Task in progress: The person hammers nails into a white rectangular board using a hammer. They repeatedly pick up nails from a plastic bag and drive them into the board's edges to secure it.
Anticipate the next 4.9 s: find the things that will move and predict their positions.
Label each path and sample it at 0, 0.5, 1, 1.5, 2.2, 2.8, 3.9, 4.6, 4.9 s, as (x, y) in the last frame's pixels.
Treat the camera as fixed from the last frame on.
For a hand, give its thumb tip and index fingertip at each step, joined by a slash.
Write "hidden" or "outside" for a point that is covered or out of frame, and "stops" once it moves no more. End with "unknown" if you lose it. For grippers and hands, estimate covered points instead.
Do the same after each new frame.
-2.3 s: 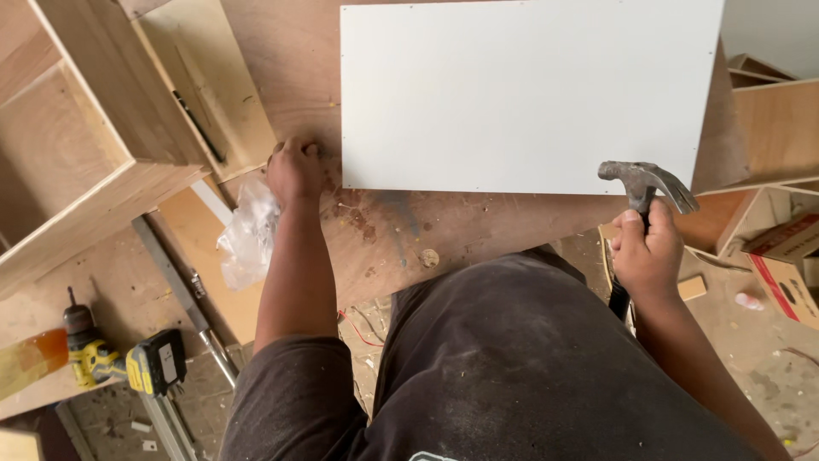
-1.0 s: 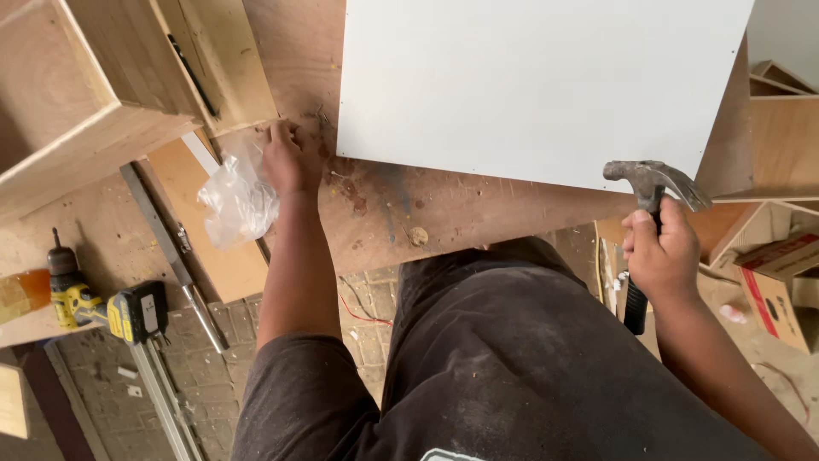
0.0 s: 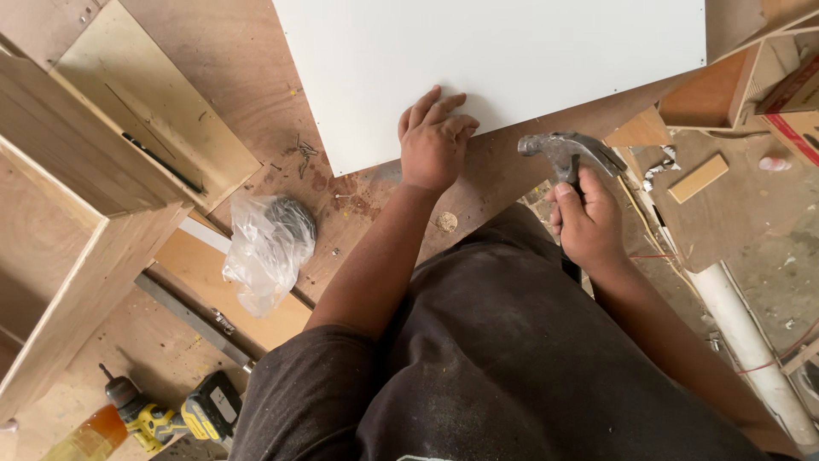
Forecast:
claw hammer with black grip: (568, 173) (529, 151) (517, 155) (507, 131) (490, 107) (492, 106) (518, 139) (508, 138) (499, 145)
left hand: (469, 127)/(471, 125) (474, 130)/(472, 127) (473, 131)/(472, 126) (382, 175)/(330, 130) (366, 170)/(326, 143) (474, 133)/(457, 110) (470, 139)/(452, 109) (465, 143)/(453, 108) (469, 147)/(452, 107)
right hand: (562, 180)/(548, 196) (524, 163)/(524, 155) (508, 167)/(516, 168) (492, 147)/(509, 124) (473, 128)/(480, 94) (470, 128)/(484, 108) (512, 163)/(515, 145) (504, 161)/(511, 155) (490, 155)/(509, 164)

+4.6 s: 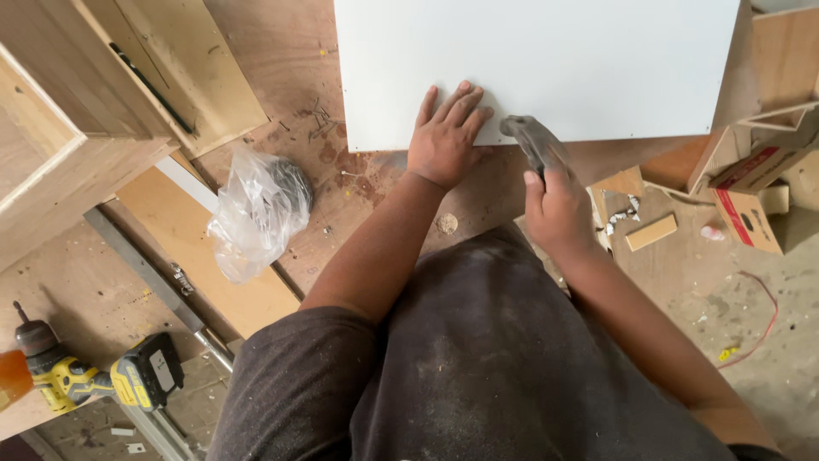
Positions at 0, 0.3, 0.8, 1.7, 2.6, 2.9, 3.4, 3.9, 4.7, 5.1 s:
claw hammer with black grip: (537, 154) (528, 159) (526, 175) (513, 182) (468, 150) (439, 142) (374, 150) (416, 95) outside outside
small metal nail: hidden hidden hidden hidden (360, 140) (353, 142) (343, 143) stops
left hand: (487, 148)/(486, 111) (489, 153)/(485, 111) (298, 151)/(285, 129) (309, 150)/(306, 144) (353, 151)/(355, 145) (345, 151)/(349, 140) (343, 154)/(327, 130) (357, 162)/(324, 132) (346, 155)/(331, 139) (349, 153)/(333, 134)
right hand: (529, 175)/(535, 171) (519, 166)/(532, 179) (520, 189)/(521, 198) (509, 195)/(507, 201) (465, 162)/(465, 178) (436, 155)/(433, 162) (373, 170)/(385, 155) (404, 117)/(423, 106) outside outside

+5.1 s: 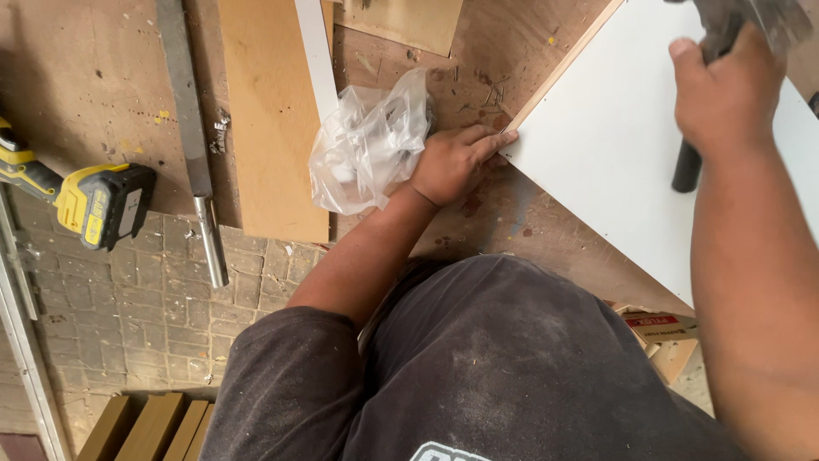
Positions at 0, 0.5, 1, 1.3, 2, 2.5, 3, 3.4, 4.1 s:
claw hammer with black grip: (719, 45) (569, 197) (572, 197) (564, 194) (545, 186) (561, 207) (541, 188) (539, 189) (564, 208)
white rectangular board on wooden frame: (691, 125) (691, 125) (691, 125) (691, 125) (691, 125) (691, 125) (691, 125) (691, 125) (688, 147)
left hand: (505, 156)/(515, 132) (505, 159)/(511, 130) (504, 155)/(513, 145) (504, 154)/(508, 150) (491, 148)/(502, 146) (485, 135)/(506, 142) (472, 136)/(512, 146) (479, 141)/(511, 144) (518, 148)/(528, 134)
right hand: (682, 43)/(714, 44) (560, 213)/(555, 216) (558, 207)/(563, 200) (553, 206)/(560, 190) (535, 207)/(545, 189) (540, 216)/(544, 192) (537, 212)/(547, 174) (537, 211)/(544, 172) (548, 218)/(562, 209)

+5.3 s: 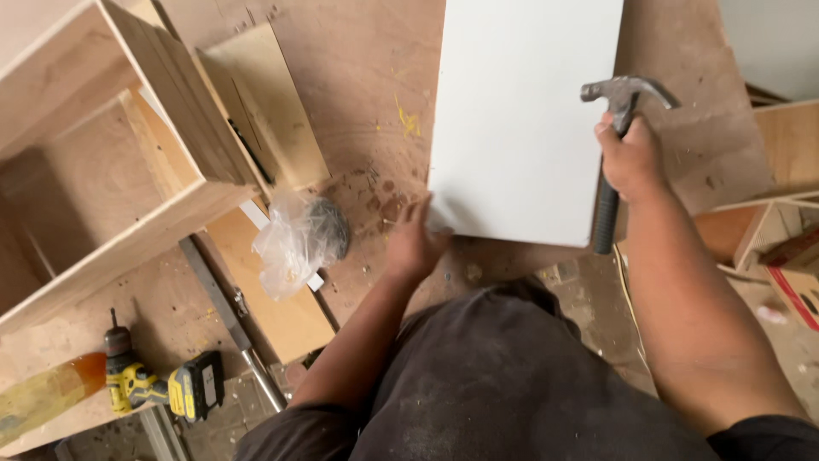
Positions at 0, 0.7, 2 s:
claw hammer with black grip: (619, 125) (652, 225) (651, 270)
white rectangular board on wooden frame: (527, 83) (555, 87) (564, 93)
left hand: (449, 234)/(432, 196) (473, 222)/(475, 190) (426, 187)/(426, 178)
right hand: (602, 124)/(611, 131) (632, 219)/(634, 212) (630, 262)/(624, 255)

